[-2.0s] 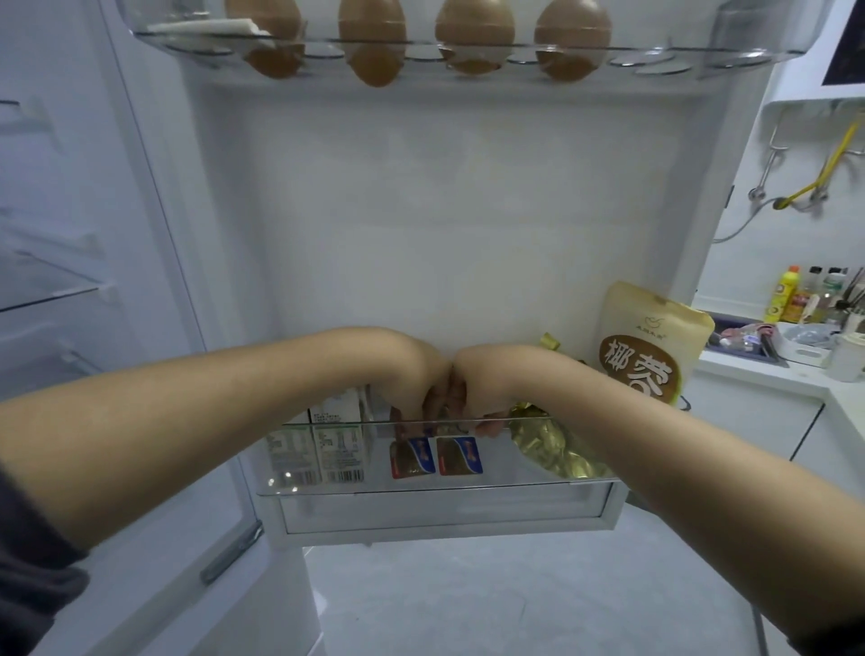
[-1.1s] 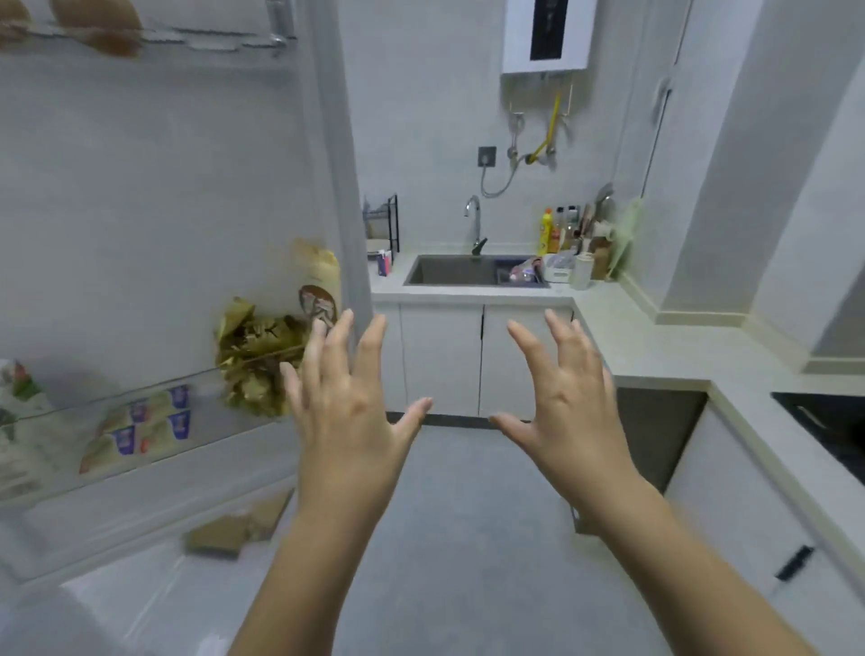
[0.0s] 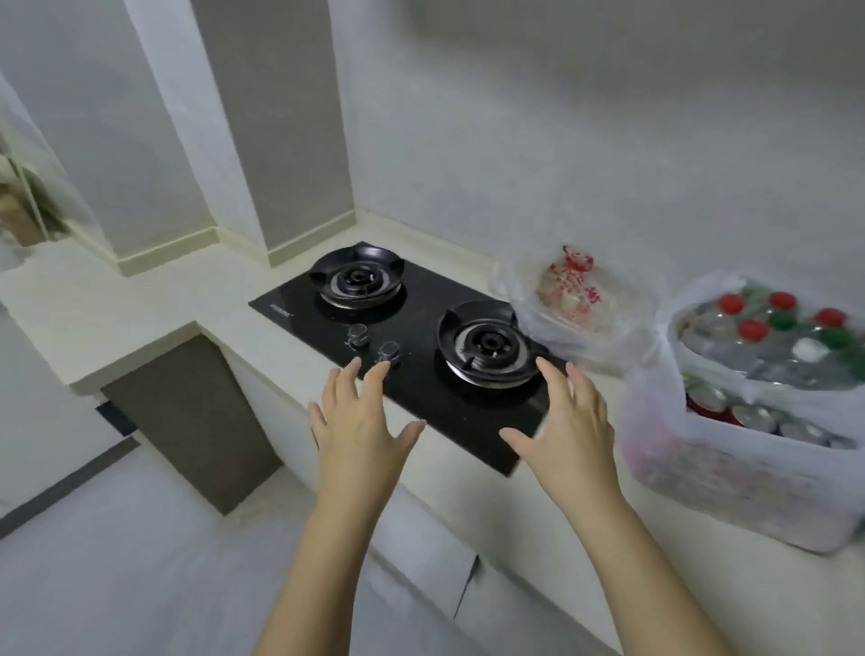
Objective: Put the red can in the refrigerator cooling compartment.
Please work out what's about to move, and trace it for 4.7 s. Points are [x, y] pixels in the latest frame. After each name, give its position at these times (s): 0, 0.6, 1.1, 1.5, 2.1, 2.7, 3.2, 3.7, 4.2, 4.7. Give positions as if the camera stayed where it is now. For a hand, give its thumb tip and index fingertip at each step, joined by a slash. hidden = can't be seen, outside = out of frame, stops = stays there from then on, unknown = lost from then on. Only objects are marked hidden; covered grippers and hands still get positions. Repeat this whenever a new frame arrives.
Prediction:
red cola can: hidden [666, 388] [666, 388] [666, 388] [666, 388] [666, 388] [666, 388] [666, 388] [663, 388] [658, 338]
red cola can: hidden hidden [677, 427] [677, 427] [677, 427] [677, 427] [677, 427] [677, 427] [671, 429] [697, 387]
white plastic bag of cans: [737, 473] [737, 473] [721, 453] [723, 460] [734, 468] [725, 479] [722, 477] [745, 474] stops
left hand: [420, 416]/[384, 359] [678, 372]/[694, 345] [639, 407]/[638, 409] [653, 426]/[649, 371] [662, 428]/[665, 391] [654, 364]/[667, 395] [627, 393]/[643, 397] [655, 419]/[659, 375] [653, 416]/[670, 383] [657, 379]/[662, 330]
right hand: [502, 424]/[543, 354] [693, 419]/[717, 397] [711, 442]/[721, 452] [802, 451]/[831, 451] [838, 425]/[839, 421] [852, 449]/[820, 465] outside/[826, 451] [709, 416]/[730, 402] [652, 437]/[687, 418] [667, 384]/[706, 366]

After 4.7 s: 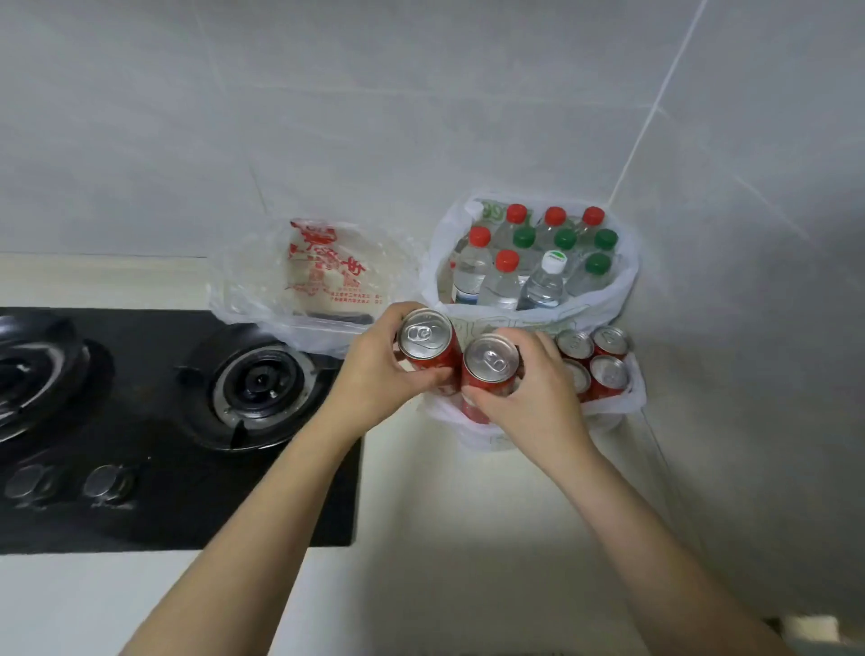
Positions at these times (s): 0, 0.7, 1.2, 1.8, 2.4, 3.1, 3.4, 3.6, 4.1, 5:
red cola can: [430, 344] [280, 604] [293, 581] [301, 567] [216, 629] hidden hidden hidden hidden hidden
red cola can: [489, 371] [378, 513] [375, 507] [380, 495] [353, 481] hidden hidden hidden hidden hidden
left hand: [450, 379]/[432, 318] [322, 600]/[283, 562] [337, 578]/[275, 542] [345, 580]/[292, 561] [313, 595]/[252, 596] unknown
right hand: [461, 386]/[489, 339] [370, 536]/[369, 479] [364, 544]/[369, 466] [377, 550]/[379, 497] [336, 566]/[340, 502] unknown

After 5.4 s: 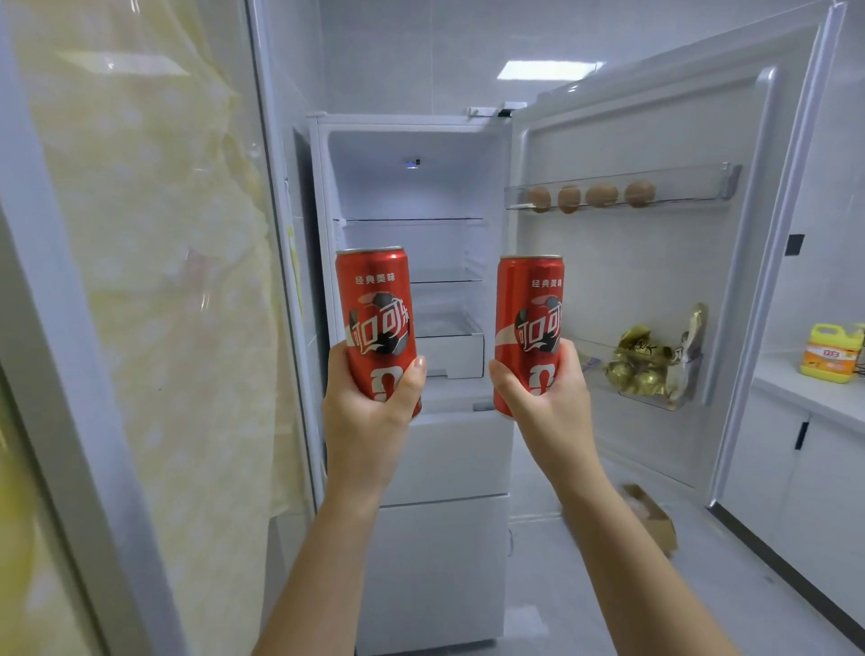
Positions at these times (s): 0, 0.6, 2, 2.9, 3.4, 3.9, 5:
red cola can: [378, 331] [380, 316] [368, 260] [379, 257] [376, 254] [373, 251] [366, 251]
red cola can: [527, 334] [491, 318] [417, 263] [403, 259] [395, 257] [389, 255] [381, 253]
left hand: [422, 357]/[385, 341] [409, 334]/[381, 320] [381, 267]/[366, 263] [390, 265]/[373, 259] [387, 262]/[374, 257] [379, 262]/[370, 261] [373, 267]/[371, 259]
right hand: [493, 362]/[523, 343] [466, 336]/[484, 324] [401, 269]/[416, 258] [394, 266]/[403, 260] [384, 266]/[394, 270] [384, 265]/[394, 269] [384, 268]/[383, 269]

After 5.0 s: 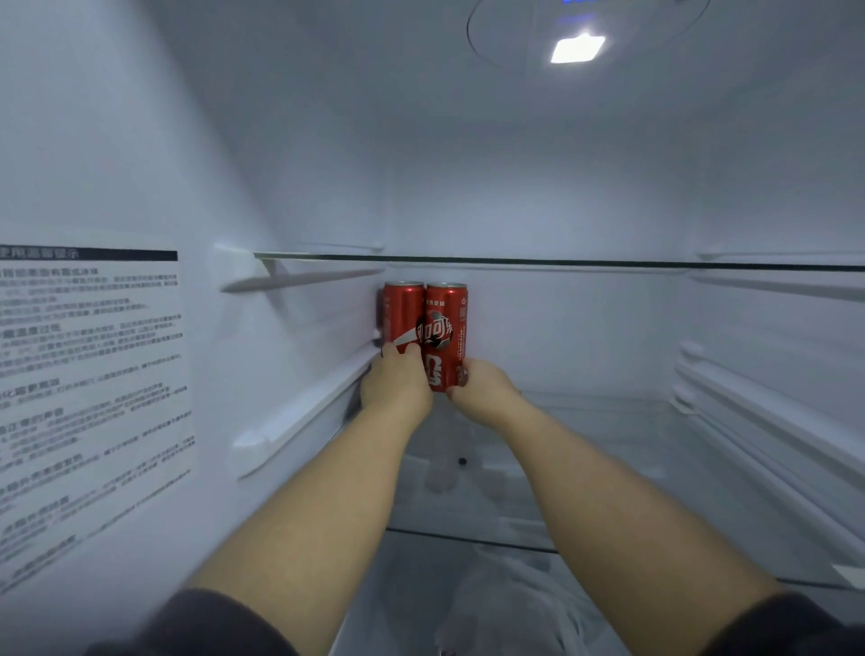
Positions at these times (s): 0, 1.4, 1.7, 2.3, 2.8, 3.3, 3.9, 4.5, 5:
red cola can: [403, 331] [399, 329] [397, 331] [280, 513] hidden hidden hidden hidden hidden
left hand: [415, 380]/[413, 354] [444, 395]/[452, 340] [443, 401]/[454, 341] unknown
right hand: [445, 385]/[443, 382] [614, 479]/[628, 402] [606, 475]/[622, 399] unknown

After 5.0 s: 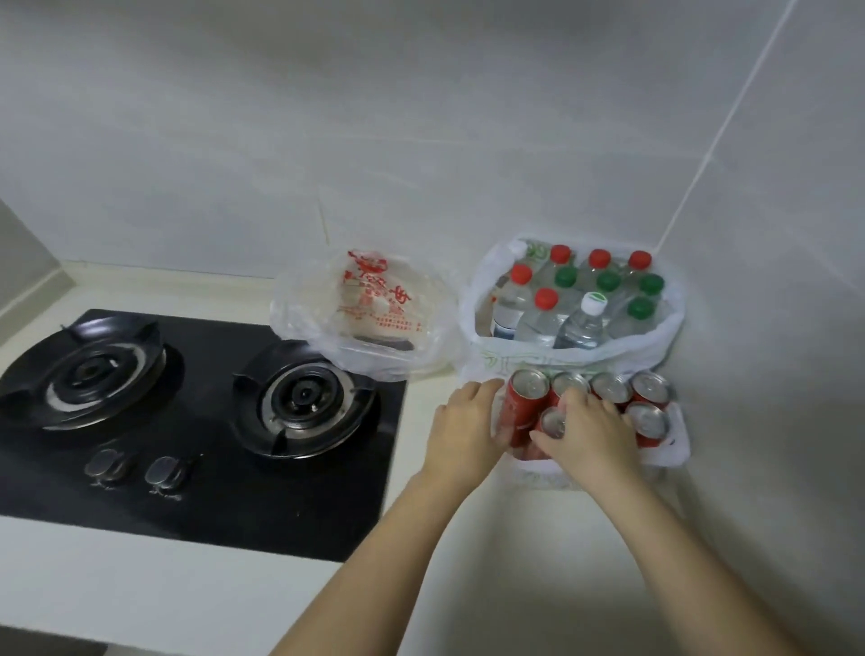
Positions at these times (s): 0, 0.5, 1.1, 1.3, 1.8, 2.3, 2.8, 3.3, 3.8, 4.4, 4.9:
red cola can: [522, 404] [526, 393] [366, 394] [271, 516] [276, 592] [285, 579] [290, 580] [291, 578] [218, 595] hidden hidden
red cola can: [547, 430] [551, 432] [449, 393] [404, 454] [399, 506] [399, 505] [405, 499] [406, 496] [377, 482] outside hidden
left hand: [510, 423]/[498, 381] [536, 416]/[522, 375] [398, 407]/[349, 350] [310, 518]/[252, 480] [312, 593]/[259, 570] [318, 583]/[267, 557] [345, 599]/[257, 587] [334, 587]/[293, 575] [297, 585]/[258, 580] unknown
right hand: [530, 429]/[565, 409] [542, 437]/[566, 399] [434, 403]/[450, 353] [390, 470]/[396, 416] [388, 522]/[392, 475] [387, 529]/[392, 466] [399, 557]/[417, 475] [396, 547]/[402, 503] [348, 554]/[361, 498] outside unknown

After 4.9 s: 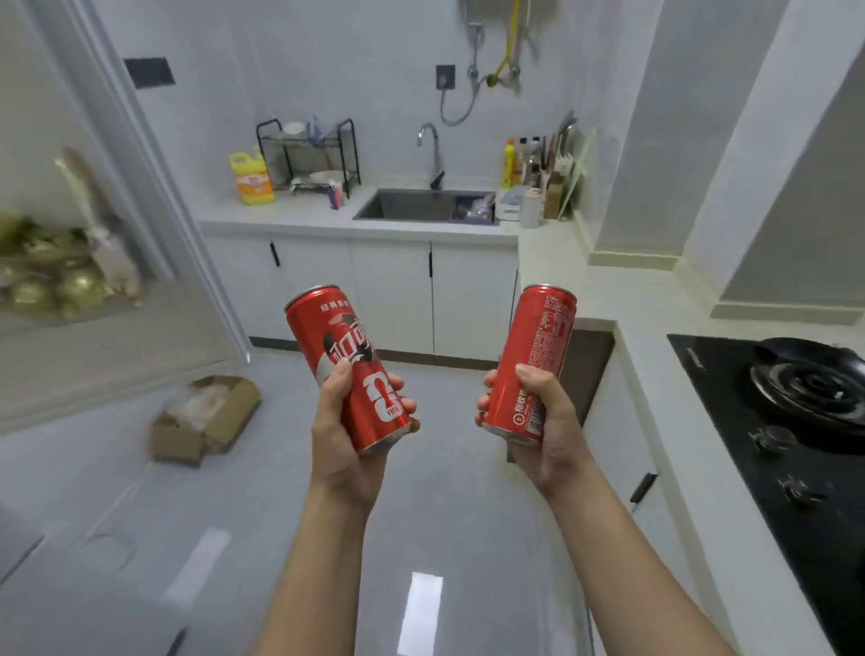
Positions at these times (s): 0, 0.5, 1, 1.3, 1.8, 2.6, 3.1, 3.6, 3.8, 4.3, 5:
red cola can: [347, 369] [154, 476] hidden hidden hidden hidden hidden hidden hidden hidden outside
red cola can: [530, 364] [354, 357] outside outside hidden outside outside outside outside outside outside
left hand: [357, 367]/[380, 358] [171, 467]/[180, 444] unknown
right hand: [511, 372]/[495, 356] [353, 372]/[313, 373] outside unknown

